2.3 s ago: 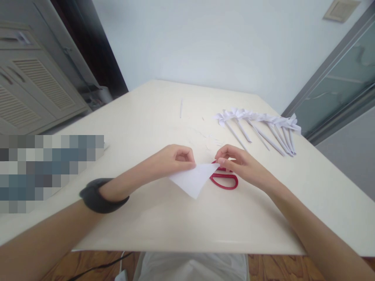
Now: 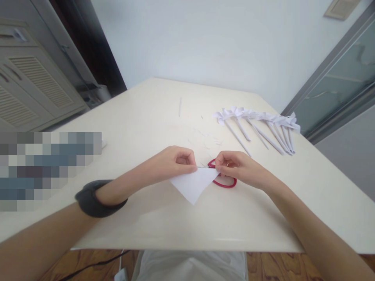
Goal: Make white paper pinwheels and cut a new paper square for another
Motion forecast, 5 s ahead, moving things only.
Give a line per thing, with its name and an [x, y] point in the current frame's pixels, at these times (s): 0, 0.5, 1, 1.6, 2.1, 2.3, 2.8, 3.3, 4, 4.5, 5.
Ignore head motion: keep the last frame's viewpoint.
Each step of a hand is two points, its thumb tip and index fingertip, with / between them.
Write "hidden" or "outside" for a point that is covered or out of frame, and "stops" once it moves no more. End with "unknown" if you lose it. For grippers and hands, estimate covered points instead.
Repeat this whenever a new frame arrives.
folded white paper triangle: [194, 183] [193, 178] [200, 193] [199, 192] [199, 194] [199, 193] [195, 176] [195, 184] [198, 192] stops
left hand: [196, 169]/[192, 173] [194, 167]/[189, 170] [201, 178]/[200, 182] [200, 176]/[200, 181] [200, 179]/[201, 183] [199, 177]/[199, 180] [196, 163]/[192, 166] [197, 170]/[195, 173] [199, 176]/[200, 180] stops
right hand: [220, 168]/[222, 172] [222, 161]/[222, 164] [208, 178]/[209, 180] [208, 178]/[207, 179] [209, 180]/[208, 180] [210, 177]/[210, 179] [223, 163]/[223, 165] [213, 169]/[211, 170] [208, 178]/[206, 179] [213, 174]/[212, 175] [210, 172]/[210, 174]

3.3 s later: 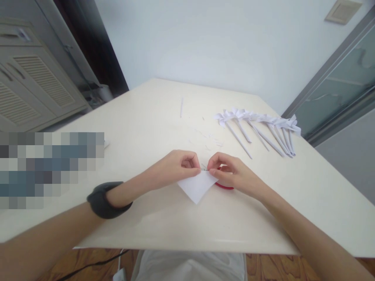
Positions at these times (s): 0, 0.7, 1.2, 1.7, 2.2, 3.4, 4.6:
folded white paper triangle: [197, 185] [199, 193] [198, 189] [199, 190] [199, 192] [200, 194] [199, 183]
left hand: [198, 171]/[196, 174] [201, 177]/[201, 181] [201, 174]/[198, 178] [201, 176]/[199, 179] [202, 177]/[201, 180] [201, 178]/[202, 181] [200, 169]/[197, 173]
right hand: [215, 171]/[213, 172] [209, 179]/[207, 180] [215, 175]/[214, 177] [211, 173]/[211, 176] [212, 178]/[211, 179] [210, 181]/[209, 181] [218, 168]/[217, 169]

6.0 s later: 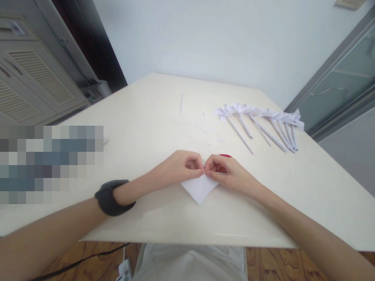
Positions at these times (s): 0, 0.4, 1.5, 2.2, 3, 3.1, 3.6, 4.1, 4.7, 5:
folded white paper triangle: [200, 187] [201, 188] [198, 178] [198, 184] [201, 185] [201, 186] [203, 191] [206, 194] [211, 191] [210, 164]
left hand: [201, 172]/[201, 175] [201, 173]/[201, 176] [202, 164]/[197, 169] [200, 168]/[198, 172] [202, 169]/[201, 173] [203, 170]/[201, 173] [206, 172]/[203, 176] [201, 182]/[199, 186] [204, 181]/[201, 183] [203, 159]/[198, 162]
right hand: [210, 175]/[209, 175] [210, 174]/[208, 175] [220, 166]/[219, 168] [211, 171]/[210, 174] [208, 171]/[211, 176] [209, 172]/[212, 177] [210, 175]/[216, 181] [212, 174]/[216, 180] [223, 152]/[226, 162] [215, 168]/[206, 168]

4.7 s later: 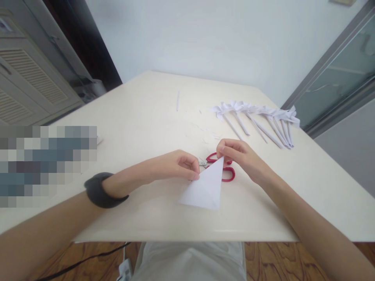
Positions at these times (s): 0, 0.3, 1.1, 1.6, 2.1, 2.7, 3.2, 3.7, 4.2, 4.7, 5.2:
folded white paper triangle: [207, 188] [206, 161] [207, 148] [204, 144] [202, 141] [206, 142] [203, 144] [200, 147] [200, 146] [198, 146] [196, 146]
left hand: [200, 178]/[197, 180] [199, 157]/[194, 159] [202, 156]/[203, 156] [203, 157]/[201, 160] [203, 154]/[206, 156] [204, 157]/[203, 162] [203, 160]/[207, 156] [204, 160]/[198, 164] [204, 161]/[202, 161] [205, 160]/[201, 159] [204, 157]/[201, 158]
right hand: [219, 149]/[222, 159] [211, 165]/[202, 166] [221, 144]/[212, 151] [210, 160]/[212, 161] [208, 159]/[206, 161] [210, 154]/[210, 161] [208, 156]/[207, 159] [204, 162]/[203, 167] [205, 162]/[208, 168] [207, 159]/[207, 163] [211, 154]/[211, 159]

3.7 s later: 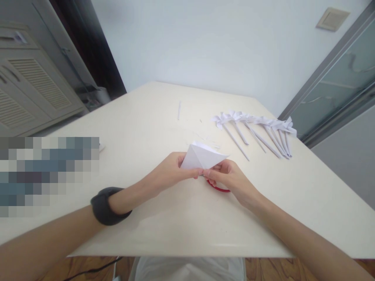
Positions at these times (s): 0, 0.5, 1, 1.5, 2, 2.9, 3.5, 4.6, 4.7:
folded white paper triangle: [201, 158] [201, 157] [199, 157] [197, 157] [197, 155] [195, 153] [202, 163] [198, 170] [198, 171]
left hand: [204, 171]/[199, 174] [205, 172]/[202, 171] [206, 170]/[202, 170] [205, 168]/[202, 168] [204, 167]/[199, 168] [201, 164]/[198, 164] [201, 159]/[203, 165] [200, 158]/[199, 165] [200, 159]/[198, 166]
right hand: [204, 172]/[203, 177] [206, 172]/[208, 178] [208, 169]/[208, 173] [211, 165]/[212, 170] [213, 162]/[217, 168] [235, 144]/[237, 151] [218, 160]/[221, 163] [214, 164]/[216, 168] [214, 165]/[216, 168]

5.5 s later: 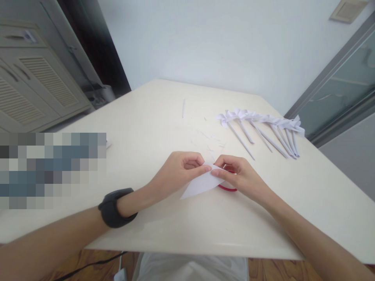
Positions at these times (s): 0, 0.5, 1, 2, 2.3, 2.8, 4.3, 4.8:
folded white paper triangle: [203, 182] [203, 187] [207, 175] [222, 170] [223, 172] [222, 172] [222, 163] [213, 151]
left hand: [211, 167]/[205, 175] [210, 170]/[205, 178] [209, 163]/[201, 173] [211, 171]/[204, 184] [212, 172]/[202, 187] [211, 174]/[202, 189] [210, 162]/[199, 181] [204, 154]/[196, 170]
right hand: [214, 171]/[217, 177] [212, 175]/[217, 180] [229, 162]/[224, 159] [211, 172]/[212, 172] [218, 163]/[217, 169] [224, 158]/[228, 163] [226, 157]/[235, 164] [224, 159]/[225, 164]

